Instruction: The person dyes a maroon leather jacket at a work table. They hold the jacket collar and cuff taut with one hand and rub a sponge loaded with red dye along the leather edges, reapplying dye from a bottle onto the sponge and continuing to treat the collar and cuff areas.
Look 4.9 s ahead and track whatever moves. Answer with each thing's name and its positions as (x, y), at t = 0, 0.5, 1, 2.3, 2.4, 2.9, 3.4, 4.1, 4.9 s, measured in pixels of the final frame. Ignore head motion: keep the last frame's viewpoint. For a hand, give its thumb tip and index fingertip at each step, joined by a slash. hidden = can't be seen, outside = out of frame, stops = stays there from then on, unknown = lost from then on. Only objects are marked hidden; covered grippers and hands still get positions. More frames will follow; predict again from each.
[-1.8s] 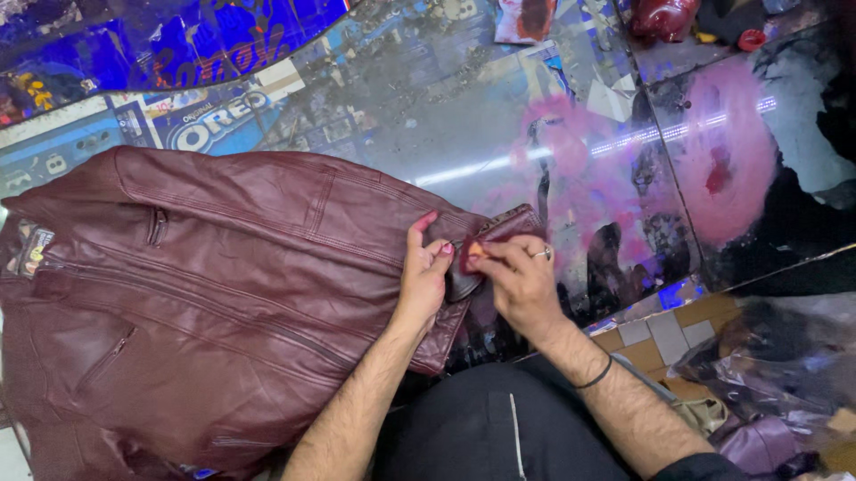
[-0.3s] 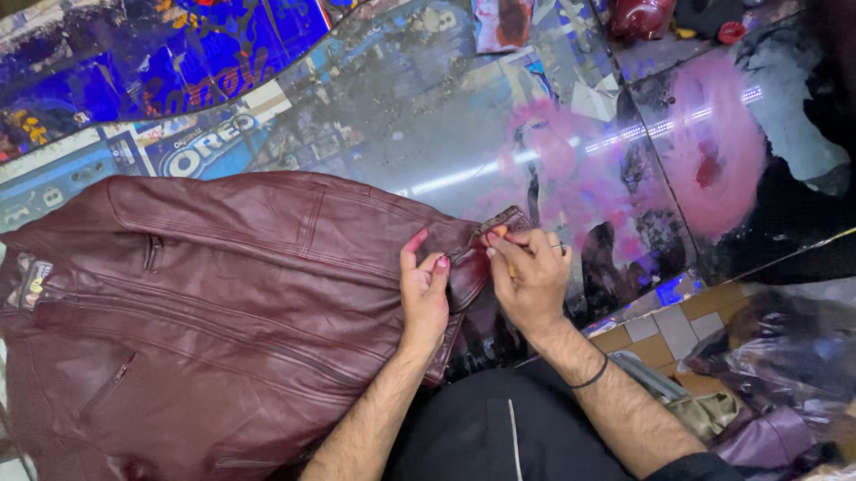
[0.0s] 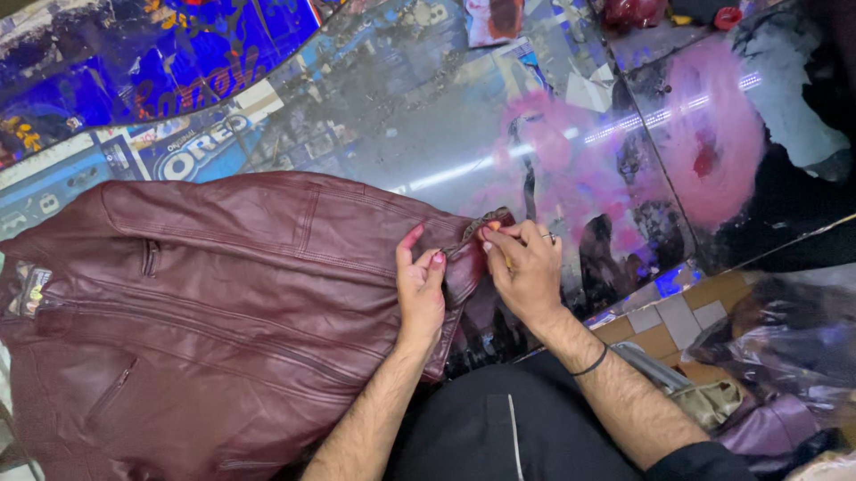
dye-stained orange sponge: (491, 230) (467, 251) (471, 258) (552, 243) (545, 240) (472, 241) (486, 243) (547, 231) (512, 227)
left hand: (442, 254)/(424, 227) (437, 254)/(418, 224) (429, 256)/(412, 228) (440, 278)/(500, 244) (438, 274)/(498, 241) (450, 271)/(491, 238) (452, 276)/(495, 246) (454, 283)/(503, 243) (438, 285)/(495, 261)
right hand: (495, 244)/(492, 230) (461, 276)/(456, 260) (476, 275)/(471, 262) (562, 250)/(564, 231) (549, 253)/(553, 234) (483, 257)/(475, 245) (495, 260)/(489, 247) (551, 247)/(556, 228) (511, 251)/(506, 236)

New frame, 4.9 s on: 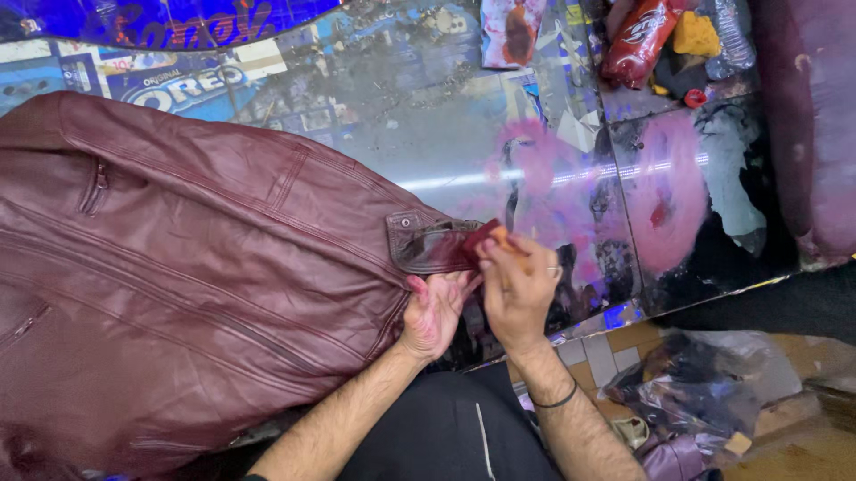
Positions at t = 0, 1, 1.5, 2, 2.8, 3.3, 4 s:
maroon leather jacket: (181, 281) (186, 302) (235, 280) (329, 274) (364, 259) (467, 188) (467, 188)
dye-stained orange sponge: (490, 240) (518, 247) (512, 236) (485, 235) (489, 230) (601, 192) (649, 213)
red dye bottle: (642, 36) (642, 36) (642, 36) (642, 36) (642, 36) (642, 36) outside
left hand: (409, 282)/(464, 271) (429, 289)/(453, 228) (433, 293)/(444, 235) (441, 299)/(432, 235) (443, 305)/(416, 249) (451, 314)/(422, 295) (655, 65)/(643, 5)
right hand: (484, 263)/(482, 247) (507, 264)/(511, 249) (514, 247)/(514, 231) (503, 246)/(495, 236) (502, 242)/(493, 231) (601, 211)/(612, 189) (658, 237)/(661, 233)

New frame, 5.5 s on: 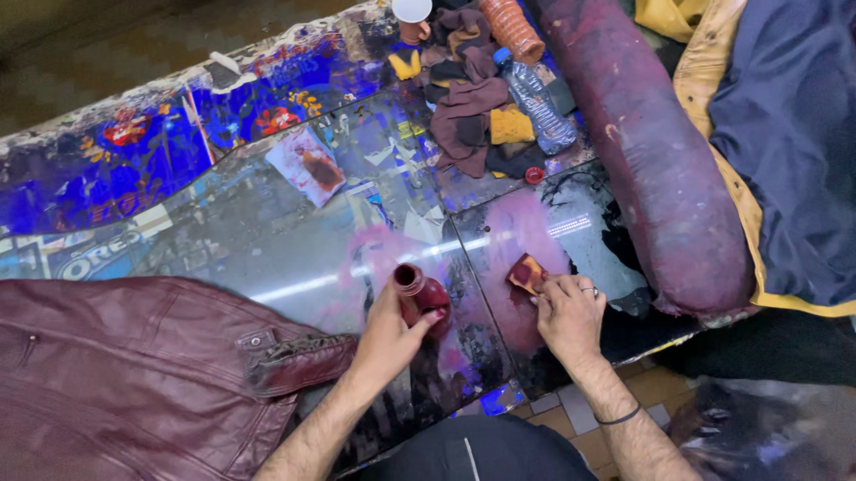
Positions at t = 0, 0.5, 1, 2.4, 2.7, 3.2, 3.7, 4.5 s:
dye-stained orange sponge: (528, 275) (526, 276) (523, 276) (533, 283) (535, 288) (540, 294) (538, 296) (534, 298)
red dye bottle: (423, 297) (433, 284) (352, 321) (380, 283) (418, 269) (411, 233) (457, 233) (444, 244)
left hand: (436, 313)/(414, 279) (447, 293)/(423, 253) (381, 330)/(347, 294) (401, 301)/(377, 265) (429, 280)/(405, 245) (427, 247)/(403, 211) (451, 264)/(443, 217) (433, 261)/(447, 220)
right hand: (540, 302)/(541, 292) (539, 303)/(539, 292) (492, 298)/(512, 270) (534, 312)/(547, 277) (533, 321)/(544, 301) (536, 317)/(539, 282) (529, 317)/(537, 289) (525, 321)/(529, 290)

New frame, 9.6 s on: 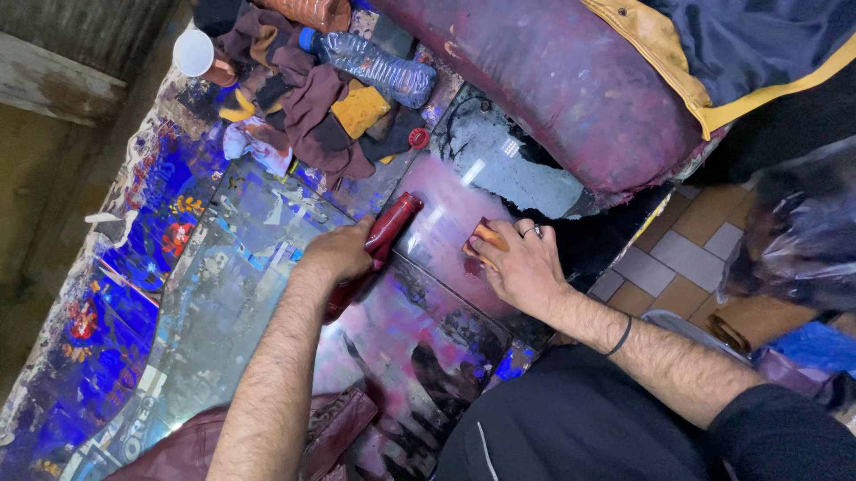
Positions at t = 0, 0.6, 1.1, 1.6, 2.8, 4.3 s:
maroon leather jacket: (185, 453) (185, 453) (185, 453) (185, 453) (185, 453) outside
dye-stained orange sponge: (487, 242) (450, 199) (475, 208) (464, 197) (491, 206) (408, 416)
red dye bottle: (376, 249) (381, 255) (302, 153) (316, 106) (276, 211) (276, 211)
left hand: (377, 266)/(371, 219) (389, 274)/(385, 230) (329, 151)/(280, 129) (341, 98)/(295, 92) (286, 460)/(276, 454) (354, 450)/(357, 439)
right hand: (490, 270)/(473, 244) (453, 176)/(440, 175) (474, 227)/(468, 198) (462, 216)/(451, 197) (499, 218)/(491, 205) (421, 439)/(423, 379)

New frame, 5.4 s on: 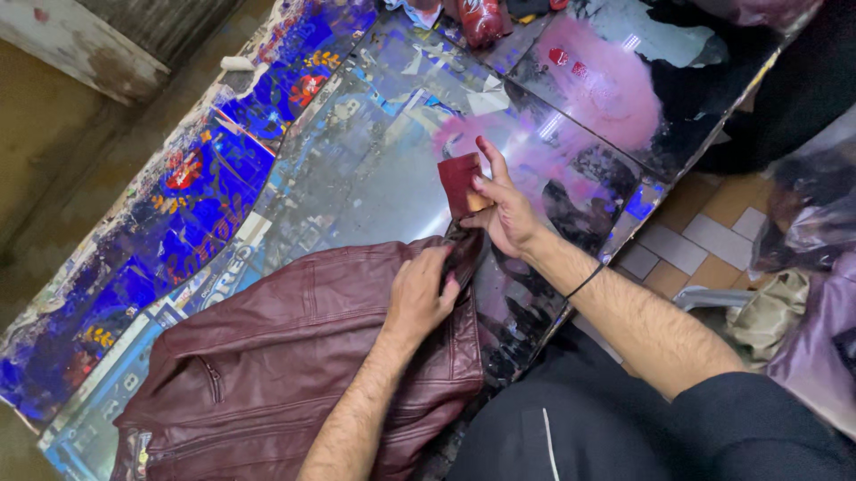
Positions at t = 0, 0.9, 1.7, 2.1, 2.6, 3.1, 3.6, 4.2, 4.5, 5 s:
maroon leather jacket: (294, 374) (295, 398) (297, 408) (299, 409) (305, 420) (305, 419) (308, 404) (302, 414) (296, 430) (299, 425)
dye-stained orange sponge: (464, 186) (535, 233) (525, 213) (538, 230) (518, 211) (497, 198) (481, 199) (512, 207) (520, 223) (502, 287)
left hand: (453, 278)/(446, 247) (470, 276)/(461, 259) (493, 261)/(472, 249) (498, 262)/(465, 240) (479, 249)/(448, 233) (432, 220)/(409, 209) (444, 239)/(418, 235) (462, 222)/(453, 216) (428, 263)/(423, 265) (426, 275)/(426, 267)
right hand: (477, 181)/(481, 139) (564, 228)/(533, 208) (551, 214)/(527, 167) (564, 230)/(529, 173) (541, 203)/(501, 169) (522, 193)/(487, 148) (504, 187)/(471, 154) (540, 200)/(510, 167) (546, 218)/(520, 180) (525, 284)/(506, 232)

